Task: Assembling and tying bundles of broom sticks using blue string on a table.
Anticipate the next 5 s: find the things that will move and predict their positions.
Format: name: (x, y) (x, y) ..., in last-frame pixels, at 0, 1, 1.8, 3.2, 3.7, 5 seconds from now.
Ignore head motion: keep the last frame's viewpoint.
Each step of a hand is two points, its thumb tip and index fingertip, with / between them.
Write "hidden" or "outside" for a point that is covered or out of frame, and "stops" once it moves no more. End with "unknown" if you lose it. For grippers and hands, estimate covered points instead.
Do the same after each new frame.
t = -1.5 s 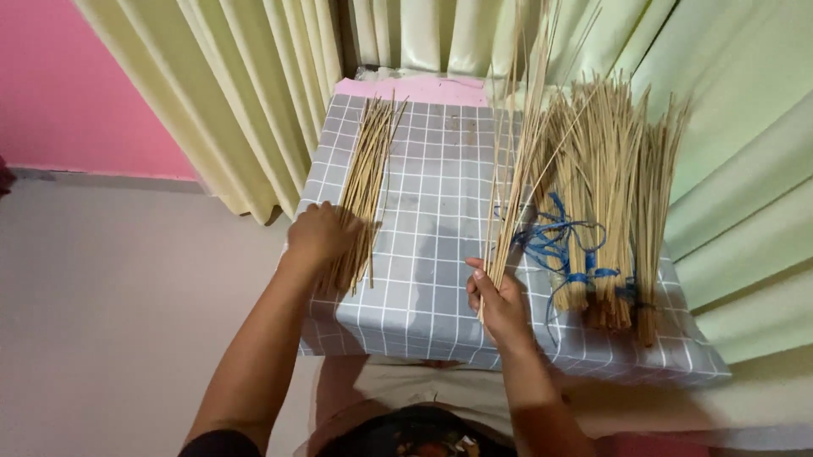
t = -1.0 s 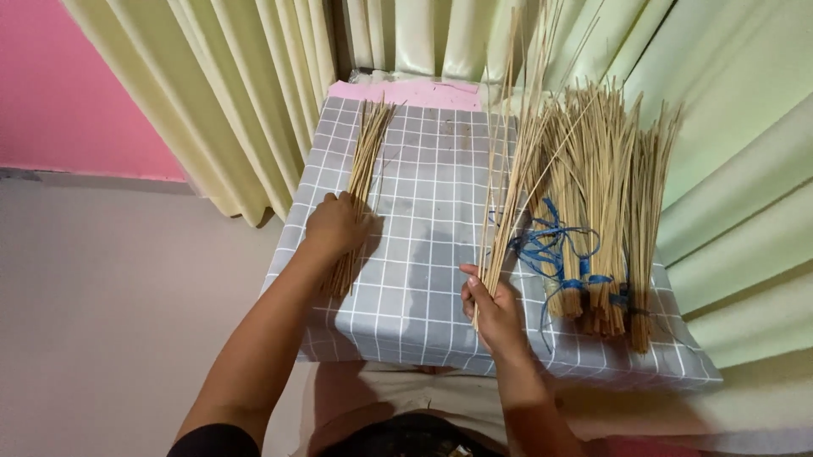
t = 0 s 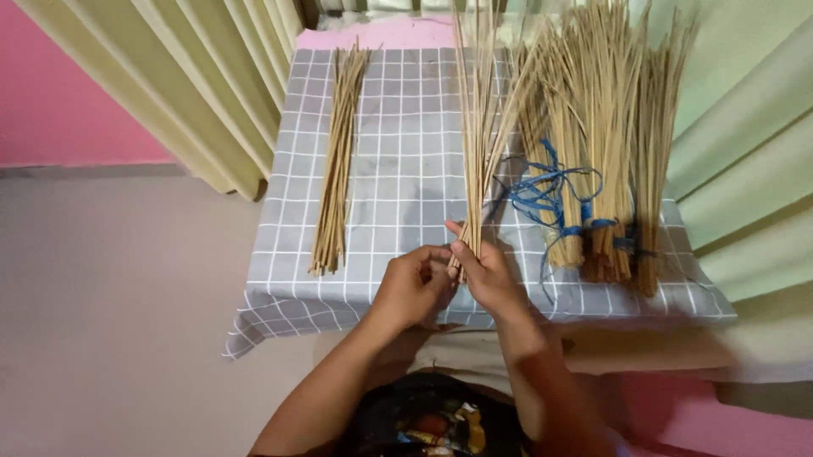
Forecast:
handful of thin broom sticks: (480, 146) (495, 130) (448, 145) (515, 139) (513, 133) (513, 129)
left hand: (443, 274)/(453, 259) (296, 232)/(292, 226) (416, 266)/(423, 257) (310, 222)/(315, 231) (380, 259)/(377, 243) (401, 260)/(396, 243)
right hand: (455, 240)/(447, 224) (458, 241)/(453, 216) (450, 246)/(442, 231) (473, 236)/(463, 215) (472, 232)/(459, 217) (472, 226)/(456, 217)

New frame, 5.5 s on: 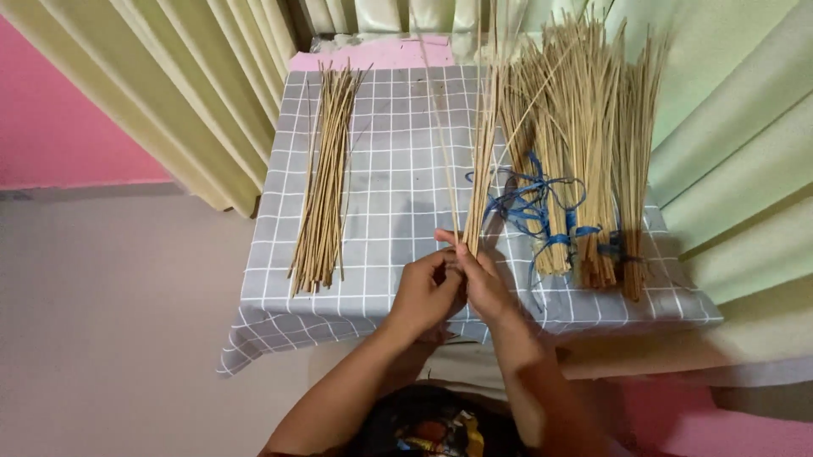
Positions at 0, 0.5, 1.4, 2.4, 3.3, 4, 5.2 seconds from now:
handful of thin broom sticks: (484, 146) (513, 136) (509, 125) (492, 147) (480, 161) (487, 153) (471, 159)
loose pile of broom sticks: (327, 180) (327, 180) (310, 182) stops
left hand: (455, 270)/(466, 268) (338, 239)/(343, 236) (329, 194)/(287, 167) (332, 194)/(304, 167) (454, 245)/(452, 238) (331, 202)/(341, 206) (440, 270)/(449, 262)
right hand: (462, 240)/(439, 229) (469, 244)/(450, 247) (462, 247)/(446, 249) (460, 246)/(446, 241) (467, 241)/(444, 257) (470, 241)/(451, 254) (462, 244)/(443, 226)

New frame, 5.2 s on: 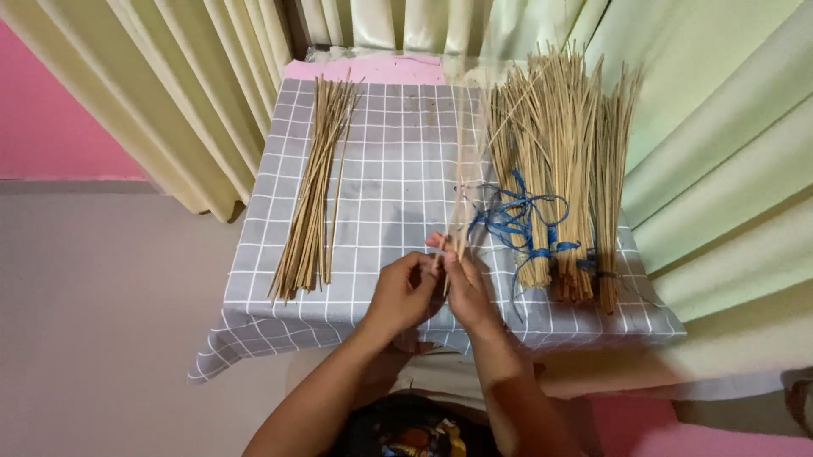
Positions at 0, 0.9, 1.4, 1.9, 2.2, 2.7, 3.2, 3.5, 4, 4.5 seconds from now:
handful of thin broom sticks: (465, 171) (484, 171) (479, 170) (494, 170) (485, 166) (481, 153) (504, 172) (488, 155) (467, 159) (492, 160)
left hand: (431, 276)/(440, 269) (369, 238)/(366, 233) (404, 258)/(404, 255) (376, 239)/(386, 250) (334, 252)/(324, 246) (430, 272)/(429, 269) (371, 246)/(376, 247) (331, 251)/(326, 252) (458, 285)/(457, 276) (359, 239)/(362, 243)
right hand: (453, 252)/(434, 234) (456, 247)/(444, 239) (457, 246)/(443, 247) (469, 244)/(451, 240) (465, 246)/(447, 245) (459, 246)/(440, 235) (472, 243)/(451, 239) (470, 240)/(454, 235) (460, 249)/(439, 244) (470, 244)/(456, 246)

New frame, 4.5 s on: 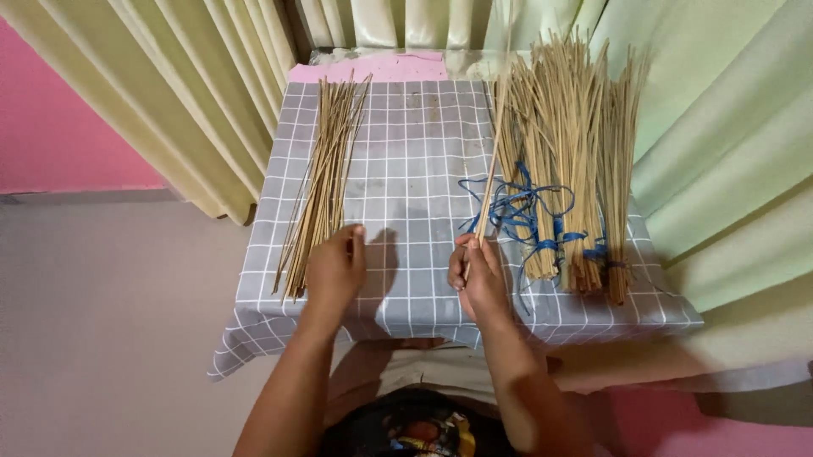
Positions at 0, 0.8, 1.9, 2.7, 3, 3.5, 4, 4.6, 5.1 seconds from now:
handful of thin broom sticks: (495, 152) (451, 156) (485, 151) (480, 154) (446, 176) hidden hidden hidden hidden
left hand: (363, 236)/(367, 239) (458, 283)/(463, 275) (355, 275)/(358, 261) (332, 267)/(329, 266) (405, 271)/(406, 264) (307, 233)/(320, 237) (284, 231)/(278, 236) (308, 211)/(308, 212) (301, 230)/(292, 227)
right hand: (475, 238)/(461, 240) (463, 248)/(442, 230) (473, 241)/(453, 236) (473, 241)/(451, 238) (448, 254)/(428, 257) (432, 277)/(420, 274) (386, 253)/(392, 230) (314, 252)/(320, 234) (507, 251)/(523, 230)

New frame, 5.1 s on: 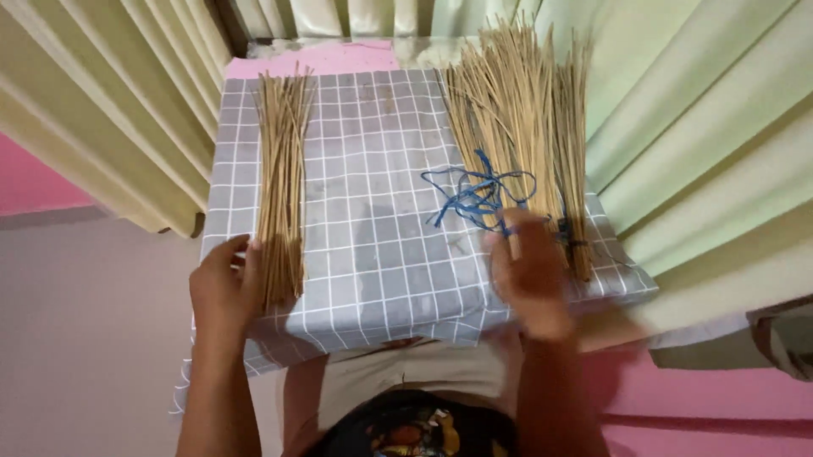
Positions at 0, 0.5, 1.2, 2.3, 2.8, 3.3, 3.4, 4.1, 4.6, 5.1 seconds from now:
thick bundle of broom sticks: (523, 142) (523, 142) (523, 142) (523, 142) (528, 140) (547, 148) (553, 138) (338, 100) (400, 108) (414, 102)
short blue tie string: (539, 220) (539, 220) hidden hidden hidden (576, 226) (575, 229) (391, 215) (397, 214) (410, 210)
tangled blue string: (475, 196) (475, 196) (458, 194) (443, 204) (461, 190) stops
left hand: (261, 243)/(250, 240) (302, 288)/(302, 278) (316, 305)/(320, 297) (316, 316)/(317, 310) (316, 318)/(319, 311) (323, 324)/(325, 316) (330, 323)/(332, 314) (404, 224)/(396, 196) (392, 221)/(390, 207) (301, 209)/(323, 235)
right hand: (480, 242)/(494, 219) (547, 231)/(554, 213) (503, 204)/(491, 205) (462, 195)/(439, 180) (522, 219)/(536, 210) (584, 237)/(579, 212) (585, 244)/(574, 220) (405, 237)/(413, 188) (398, 236)/(421, 186) (411, 228)/(423, 187)

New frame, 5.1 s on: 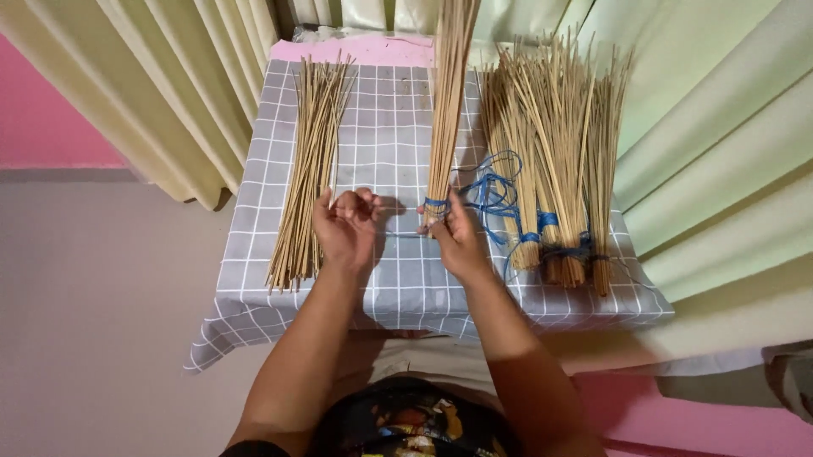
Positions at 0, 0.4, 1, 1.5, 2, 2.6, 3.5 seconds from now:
thick bundle of broom sticks: (448, 102) (341, 132) (274, 183) (278, 167) (268, 170) (253, 173) (248, 145)
short blue tie string: (434, 204) (419, 239) (396, 215) (409, 228) (429, 235) (624, 192) (483, 162)
left hand: (330, 190)/(348, 218) (369, 213)/(394, 174) (334, 183)/(344, 184) (353, 188)/(362, 191) (350, 188)/(356, 193) (343, 185)/(349, 189) (368, 191)/(372, 197)
right hand: (431, 223)/(449, 185) (427, 258)/(415, 225) (519, 244)/(506, 255) (556, 209)/(545, 218) (476, 251)/(470, 253) (620, 161)/(623, 169) (498, 179)/(504, 139)

